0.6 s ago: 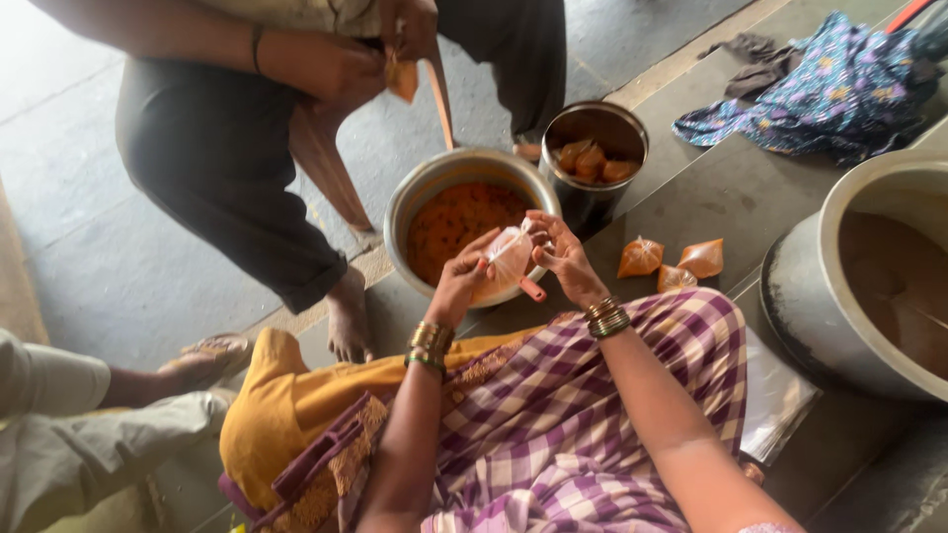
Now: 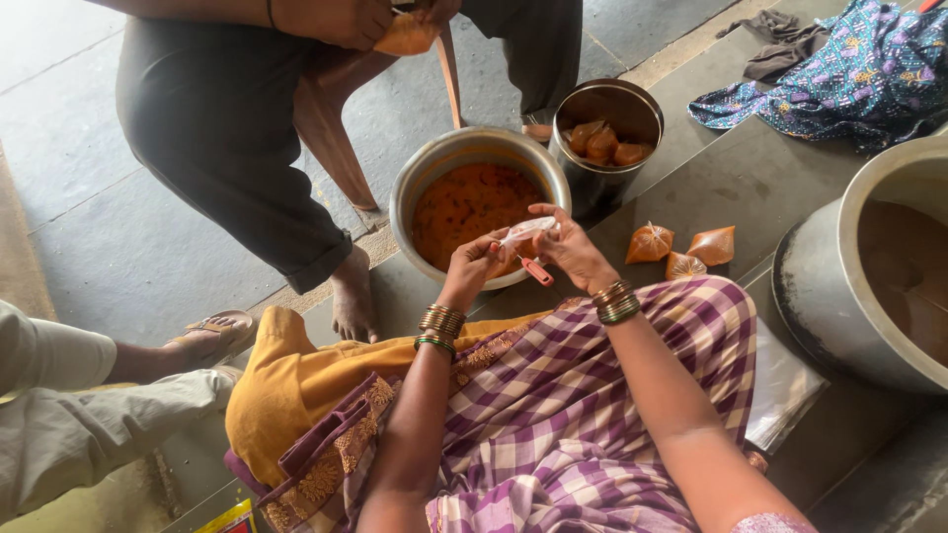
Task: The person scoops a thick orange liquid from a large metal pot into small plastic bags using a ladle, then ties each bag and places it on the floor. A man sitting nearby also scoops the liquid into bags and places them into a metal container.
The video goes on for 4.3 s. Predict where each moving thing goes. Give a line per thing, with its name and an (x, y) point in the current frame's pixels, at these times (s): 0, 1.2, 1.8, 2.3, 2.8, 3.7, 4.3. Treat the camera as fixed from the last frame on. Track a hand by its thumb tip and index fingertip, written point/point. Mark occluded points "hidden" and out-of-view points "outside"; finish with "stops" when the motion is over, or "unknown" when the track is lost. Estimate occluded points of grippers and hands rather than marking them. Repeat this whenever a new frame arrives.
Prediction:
small plastic bag of orange liquid: (518, 243) (511, 282) (527, 277) (529, 268) (515, 271) (511, 254) (523, 287)
left hand: (500, 248)/(505, 254) (507, 256)/(510, 261) (513, 259)/(508, 256) (512, 263)/(514, 244) (513, 255)/(519, 262) (494, 242)/(502, 247) (520, 259)/(519, 256)
right hand: (532, 237)/(530, 218) (514, 246)/(509, 246) (515, 238)/(515, 237) (519, 237)/(517, 234) (508, 260)/(509, 242) (542, 233)/(534, 234) (526, 242)/(523, 238)

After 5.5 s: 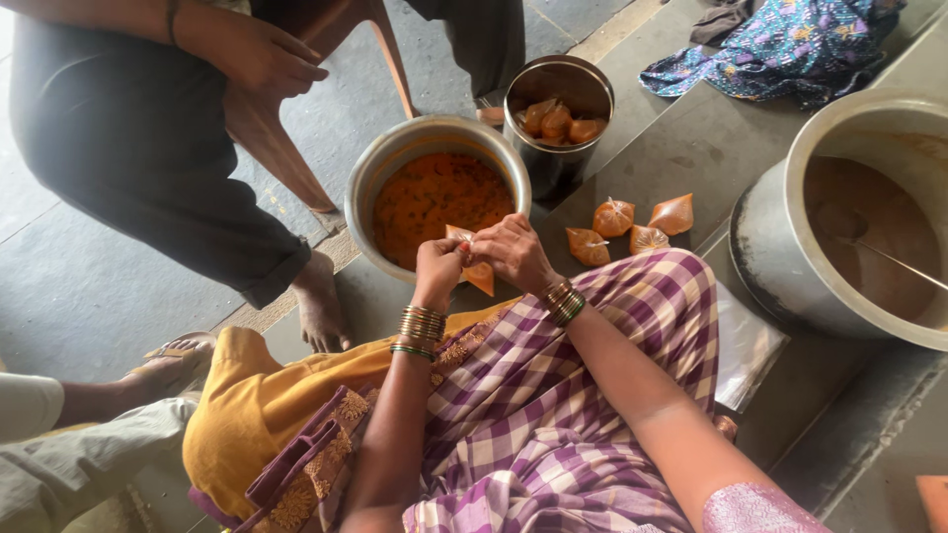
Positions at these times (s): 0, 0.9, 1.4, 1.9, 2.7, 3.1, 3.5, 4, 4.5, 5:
small plastic bag of orange liquid: (474, 268) (562, 217) (640, 236) stops
empty clear plastic bag: (744, 343) (744, 343) (744, 343) (728, 317) (662, 211) (492, 193) (467, 221) (466, 256) (462, 281) (446, 252)
left hand: (468, 243)/(476, 250) (463, 255)/(463, 243) (466, 269)/(467, 255) (465, 274)/(466, 261) (540, 283)/(540, 250) (468, 231)/(467, 231) (462, 245)/(454, 245) (459, 260)/(450, 258) (446, 271)/(446, 272) (426, 268)/(415, 254)
right hand: (478, 253)/(474, 245) (576, 204)/(583, 203) (681, 240)/(687, 238) (688, 338)/(691, 337) (646, 235)/(646, 234) (495, 227)/(493, 222) (476, 252)/(481, 241) (483, 250)/(480, 242) (469, 264)/(468, 252) (497, 235)/(493, 222)

